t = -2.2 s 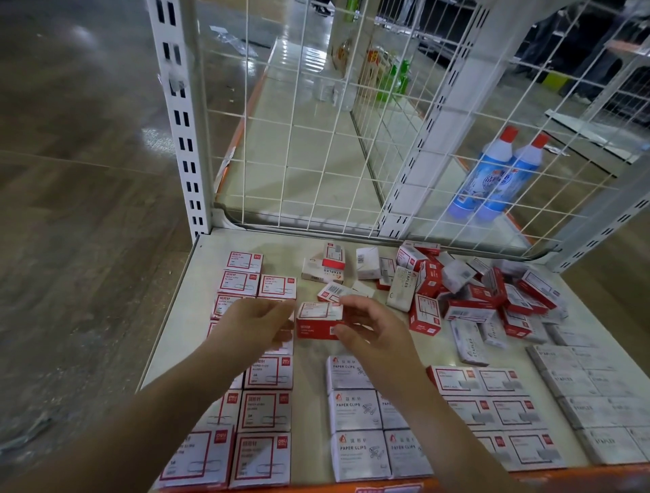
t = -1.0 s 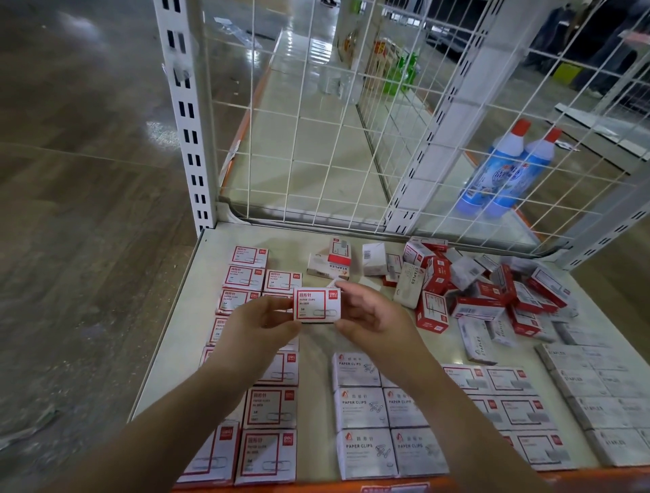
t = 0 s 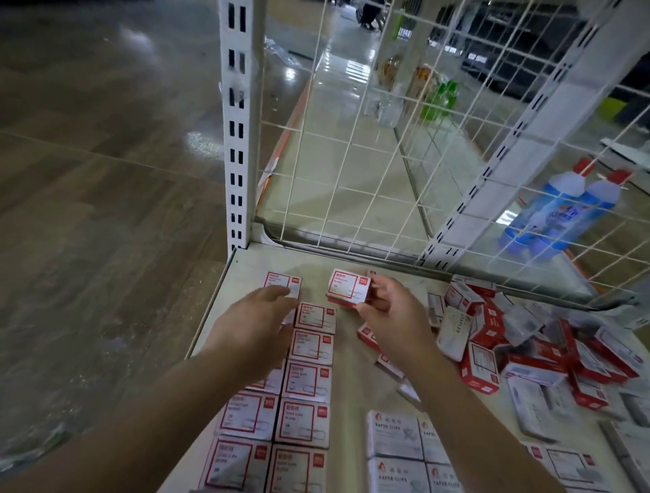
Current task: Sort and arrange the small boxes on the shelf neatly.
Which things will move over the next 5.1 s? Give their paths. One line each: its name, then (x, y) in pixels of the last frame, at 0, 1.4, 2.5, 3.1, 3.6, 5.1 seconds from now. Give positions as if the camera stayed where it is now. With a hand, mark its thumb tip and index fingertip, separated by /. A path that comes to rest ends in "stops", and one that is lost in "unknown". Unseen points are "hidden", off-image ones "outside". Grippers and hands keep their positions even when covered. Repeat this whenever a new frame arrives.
red and white paper clip box: (348, 288) (318, 292) (325, 296) stops
white paper clip box: (408, 391) hidden (429, 386) (439, 373) (417, 387) (393, 389)
left hand: (300, 313)/(309, 281) (295, 316)/(310, 285) (406, 424)/(414, 396) (405, 416)/(418, 370) (418, 392)/(428, 338) (385, 395)/(390, 384)
right hand: (358, 299)/(362, 270) (334, 296)/(329, 285) (427, 392)/(430, 355) (438, 379)/(449, 339) (430, 382)/(417, 359) (405, 388)/(394, 359)

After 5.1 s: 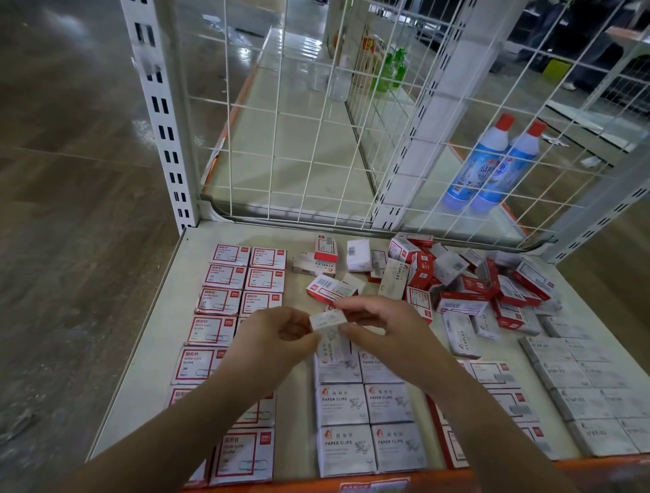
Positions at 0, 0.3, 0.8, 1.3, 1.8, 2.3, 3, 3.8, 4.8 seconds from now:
white paper clip box: (329, 327) (335, 310) (326, 313) (333, 319) (334, 319) (340, 323) (337, 334) (336, 335) (330, 334)
left hand: (322, 332)/(324, 322) (317, 324)/(316, 310) (310, 324)/(316, 315) (312, 331)/(322, 309) (310, 330)/(323, 312) (299, 321)/(311, 300) (323, 322)/(329, 297) (333, 333)/(332, 301) (415, 340)/(417, 331)
right hand: (339, 324)/(328, 301) (345, 310)/(341, 287) (342, 319)/(337, 283) (343, 334)/(345, 298) (345, 336)/(347, 299) (348, 337)/(347, 310) (354, 335)/(343, 326) (355, 333)/(340, 320) (460, 278)/(467, 263)

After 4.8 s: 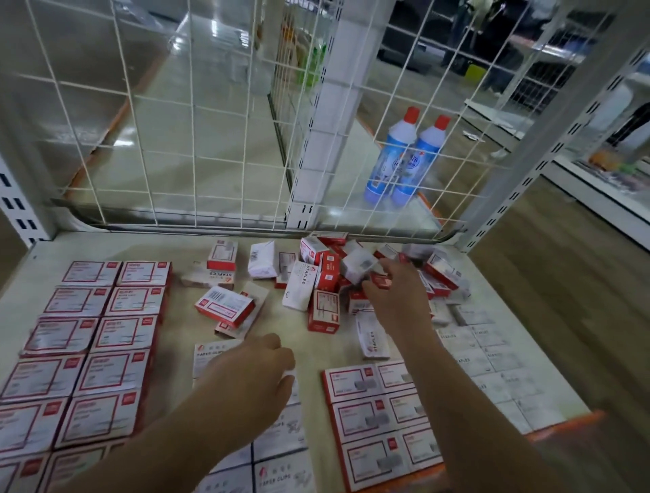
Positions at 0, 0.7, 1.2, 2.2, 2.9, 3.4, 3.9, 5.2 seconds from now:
white paper clip box: (359, 264) (357, 263) (362, 268) (212, 341) (189, 326) (205, 344) (220, 349) (269, 351)
left hand: (307, 354)/(314, 341) (309, 348)/(309, 348) (296, 348)/(307, 331) (192, 351)/(201, 306) (157, 329)/(161, 344) (186, 355)/(195, 338) (205, 365)/(204, 337) (236, 358)/(251, 318)
right hand: (367, 277)/(374, 260) (351, 269)/(363, 260) (365, 270)/(375, 245) (212, 338)/(202, 339) (206, 360)/(206, 309) (225, 365)/(213, 320) (226, 365)/(227, 313) (283, 362)/(271, 331)

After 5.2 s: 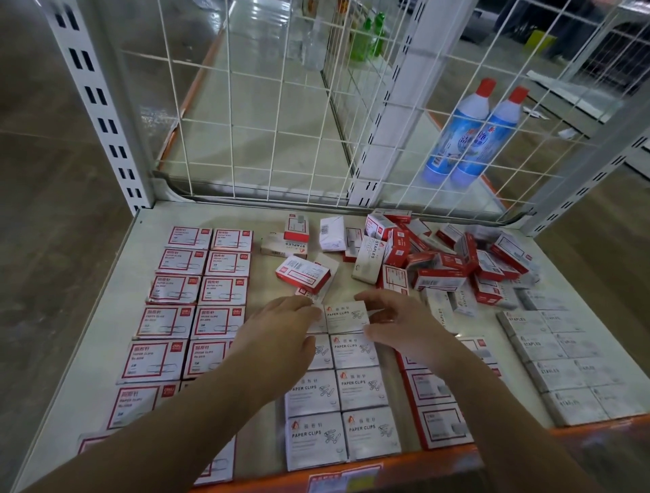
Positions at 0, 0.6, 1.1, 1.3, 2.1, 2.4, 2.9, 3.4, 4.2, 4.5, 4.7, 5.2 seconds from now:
white paper clip box: (346, 317) (347, 318) (346, 317) (361, 339) stops
red and white staple box: (303, 273) (303, 273) (303, 273) (303, 273) (302, 271) (302, 268) (285, 300) (279, 314) (281, 317) (278, 312) (270, 294) (287, 309)
left hand: (322, 319)/(333, 285) (325, 320)/(334, 286) (325, 320)/(333, 283) (311, 313)/(319, 280) (258, 294)/(259, 273) (256, 300)/(258, 264) (279, 295)/(278, 274) (259, 294)/(263, 300) (269, 300)/(276, 290) (268, 296)/(271, 295) (256, 280)/(260, 282) (257, 293)/(262, 287)
right hand: (360, 328)/(348, 299) (352, 324)/(346, 305) (352, 319)/(344, 296) (354, 307)/(347, 287) (306, 277)/(315, 256) (311, 269)/(314, 260) (307, 280)/(294, 289) (299, 323)/(290, 278) (304, 299)/(293, 292) (299, 300)/(289, 286) (288, 319)/(282, 301) (313, 305)/(296, 295)

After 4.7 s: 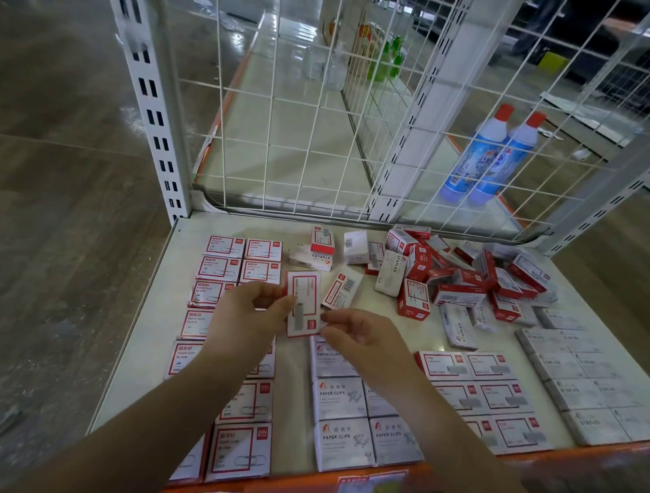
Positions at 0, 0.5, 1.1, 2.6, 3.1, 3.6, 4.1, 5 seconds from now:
red and white staple box: (303, 303) (318, 317) (322, 315) (404, 348) (513, 341) (518, 339) (494, 341) (503, 342)
white staple box: (458, 325) (458, 325) (458, 325) (458, 325) hidden hidden hidden (477, 326)
left hand: (292, 289)/(296, 290) (292, 301)/(297, 295) (296, 320)/(294, 306) (330, 333)/(337, 313) (412, 334)/(418, 320) (427, 337)/(423, 325) (429, 333)/(424, 310) (457, 334)/(445, 306)
right hand: (320, 327)/(313, 310) (343, 314)/(328, 304) (337, 325)/(328, 299) (412, 352)/(407, 313) (485, 337)/(474, 306) (479, 334)/(462, 310) (458, 339)/(447, 333) (462, 335)/(451, 313)

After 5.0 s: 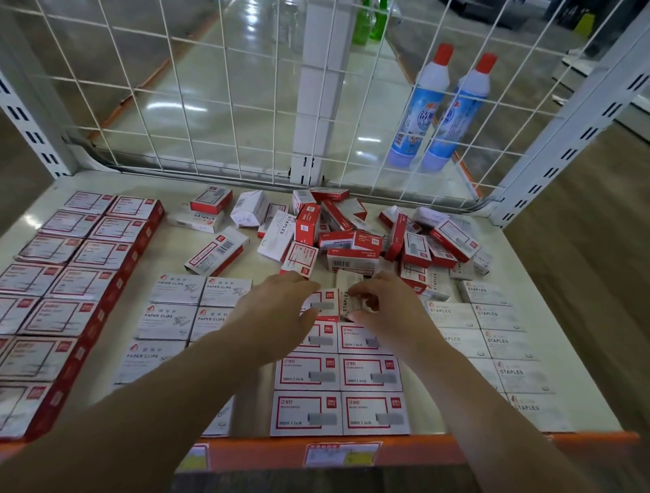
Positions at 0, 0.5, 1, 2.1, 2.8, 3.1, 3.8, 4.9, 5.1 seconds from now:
red staple box with barcode: (352, 261) (352, 261) (352, 261) (352, 261) (352, 261) (352, 261) (356, 253) (337, 232) (337, 232)
white staple box: (349, 292) (356, 285) (360, 282) (360, 282) (360, 282) (360, 282) (360, 282) hidden hidden
left hand: (325, 301)/(327, 271) (318, 298)/(320, 272) (308, 314)/(309, 276) (304, 316)/(308, 287) (350, 323)/(354, 300) (349, 314)/(353, 302) (332, 292)/(337, 279) (251, 279)/(255, 253) (249, 274)/(251, 248)
right hand: (345, 304)/(341, 281) (355, 297)/(349, 274) (331, 315)/(323, 280) (337, 308)/(327, 284) (401, 315)/(392, 299) (399, 294)/(390, 276) (371, 251)/(366, 237) (289, 276)/(310, 245) (295, 278)/(312, 241)

